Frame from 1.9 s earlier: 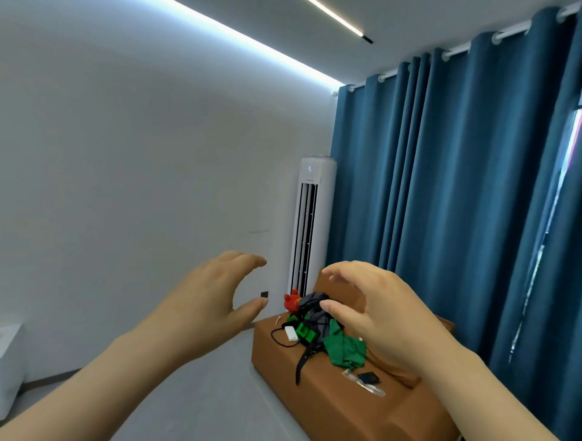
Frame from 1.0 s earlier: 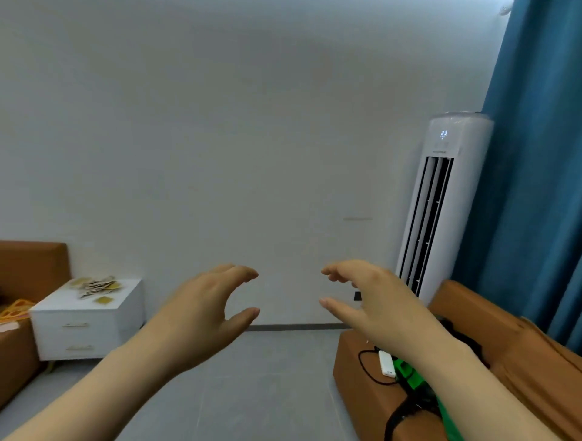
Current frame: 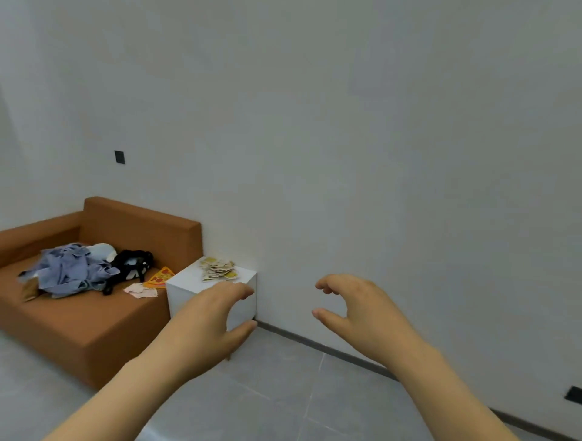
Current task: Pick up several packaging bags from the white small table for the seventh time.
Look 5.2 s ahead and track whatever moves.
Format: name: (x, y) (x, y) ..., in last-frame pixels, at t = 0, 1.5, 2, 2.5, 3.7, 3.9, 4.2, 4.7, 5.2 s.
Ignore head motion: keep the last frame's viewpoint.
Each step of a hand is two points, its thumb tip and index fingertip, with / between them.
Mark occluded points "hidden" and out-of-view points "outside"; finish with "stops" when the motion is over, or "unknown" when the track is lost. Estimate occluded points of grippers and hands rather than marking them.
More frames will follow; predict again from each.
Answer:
left hand: (260, 316)/(261, 279) (186, 223)/(186, 218) (183, 221)/(182, 219) (177, 219)/(177, 220) (202, 251)/(196, 254) (205, 255)/(197, 258) (211, 256)/(200, 259) (210, 261)/(200, 261) (208, 263)/(203, 263)
right hand: (313, 306)/(313, 281) (222, 223)/(223, 220) (218, 220)/(220, 219) (210, 226)/(215, 227) (215, 255)/(223, 258) (211, 260)/(223, 261) (210, 266)/(224, 263) (212, 261)/(226, 263) (212, 268)/(223, 266)

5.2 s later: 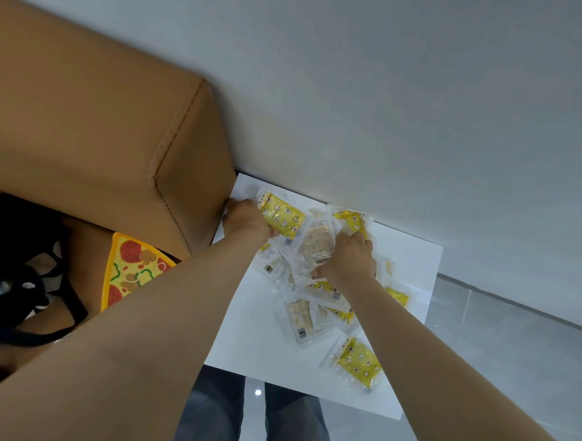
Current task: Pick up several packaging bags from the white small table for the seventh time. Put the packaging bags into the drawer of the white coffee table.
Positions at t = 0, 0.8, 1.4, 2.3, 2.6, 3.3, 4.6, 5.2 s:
bunch of yellow patterned packaging bags: (282, 217) (266, 235) (276, 247) hidden hidden hidden hidden hidden
bunch of packaging bags with beige barcode label: (317, 244) (330, 259) (386, 271) hidden hidden hidden hidden hidden
left hand: (281, 230)/(252, 211) (266, 253)/(258, 246) (271, 263)/(258, 265) unknown
right hand: (312, 271)/(339, 242) (337, 292)/(339, 276) (388, 301)/(392, 283) unknown

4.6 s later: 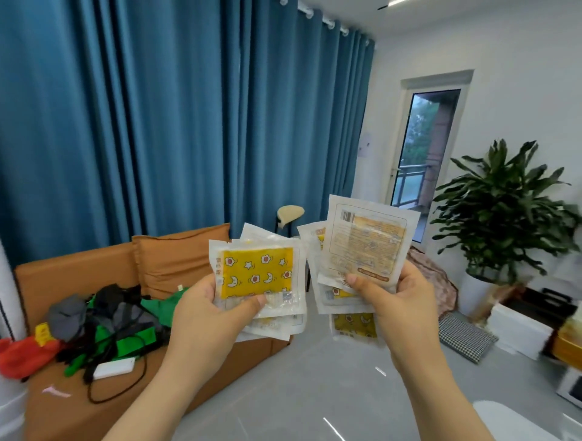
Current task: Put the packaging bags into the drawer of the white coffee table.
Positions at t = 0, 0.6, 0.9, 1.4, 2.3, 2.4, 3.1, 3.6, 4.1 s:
bunch of yellow patterned packaging bags: (259, 279) (326, 213) (337, 199) (382, 205) (461, 234) (469, 238) (536, 270) outside outside
bunch of packaging bags with beige barcode label: (361, 257) (384, 210) (382, 201) (422, 211) (493, 250) (499, 253) (563, 289) outside outside
left hand: (262, 299)/(256, 280) (327, 225)/(324, 216) (338, 208)/(336, 201) (383, 213)/(381, 207) (459, 239)/(460, 235) (465, 242)/(467, 238) (528, 271)/(532, 268) (575, 288)/(581, 286) outside
right hand: (349, 278)/(360, 251) (374, 221)/(383, 207) (374, 209)/(381, 198) (414, 218)/(422, 209) (485, 253)/(493, 250) (491, 256)/(498, 253) (554, 290)/(564, 288) outside outside

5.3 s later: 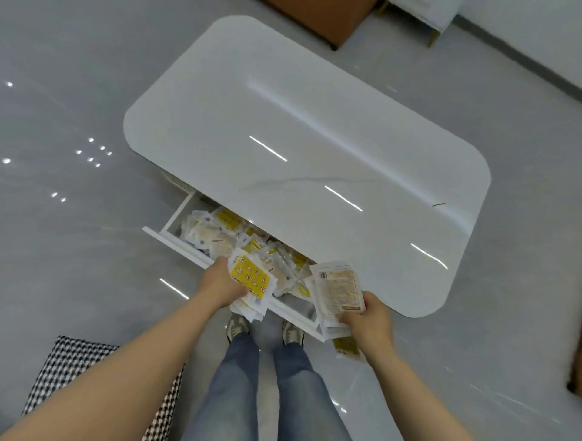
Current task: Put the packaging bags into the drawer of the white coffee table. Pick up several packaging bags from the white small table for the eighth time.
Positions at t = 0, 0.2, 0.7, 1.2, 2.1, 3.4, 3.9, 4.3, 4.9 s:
bunch of yellow patterned packaging bags: (251, 280) (257, 270) (249, 249) (249, 249) hidden hidden hidden hidden hidden
bunch of packaging bags with beige barcode label: (337, 296) (329, 293) (313, 285) (288, 268) hidden hidden hidden hidden hidden
left hand: (245, 289)/(234, 269) (252, 277)/(242, 259) (242, 278)/(240, 263) (233, 285)/(234, 270) (332, 288)/(349, 261) unknown
right hand: (344, 313)/(342, 300) (335, 309)/(334, 298) (319, 298)/(318, 288) (298, 281)/(301, 269) (410, 347)/(415, 315) unknown

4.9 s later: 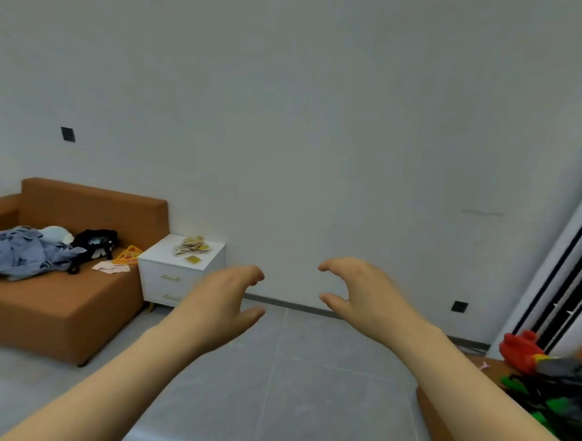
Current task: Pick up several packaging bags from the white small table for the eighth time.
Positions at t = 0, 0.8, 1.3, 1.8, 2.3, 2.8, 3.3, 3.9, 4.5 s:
left hand: (270, 302)/(271, 271) (229, 219)/(226, 210) (211, 207)/(207, 201) (171, 197)/(169, 192) (168, 194)/(166, 192) (176, 195)/(174, 195) (184, 214)/(182, 214) (189, 234)/(199, 233) (187, 242)/(197, 240)
right hand: (320, 289)/(317, 260) (257, 209)/(254, 200) (238, 197)/(235, 191) (204, 194)/(202, 190) (199, 196)/(199, 194) (202, 201)/(204, 201) (202, 217)/(205, 218) (202, 236)/(205, 238) (203, 242)/(208, 242)

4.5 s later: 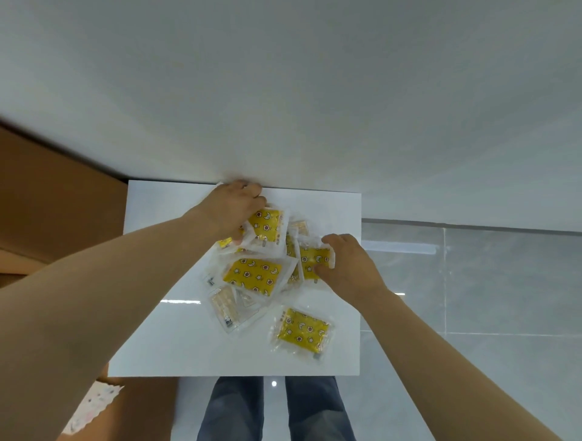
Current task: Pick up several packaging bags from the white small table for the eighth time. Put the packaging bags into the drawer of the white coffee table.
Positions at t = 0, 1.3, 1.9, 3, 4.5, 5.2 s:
long bunch of yellow packaging bags: (240, 221) (197, 258) (193, 271) hidden hidden hidden
fanned bunch of yellow and beige packaging bags: (312, 259) (299, 253) (295, 253) hidden hidden hidden
left hand: (237, 241)/(259, 203) (204, 244)/(190, 237) (196, 259)/(186, 244) unknown
right hand: (315, 264)/(322, 237) (298, 254)/(307, 243) (299, 244)/(319, 257) unknown

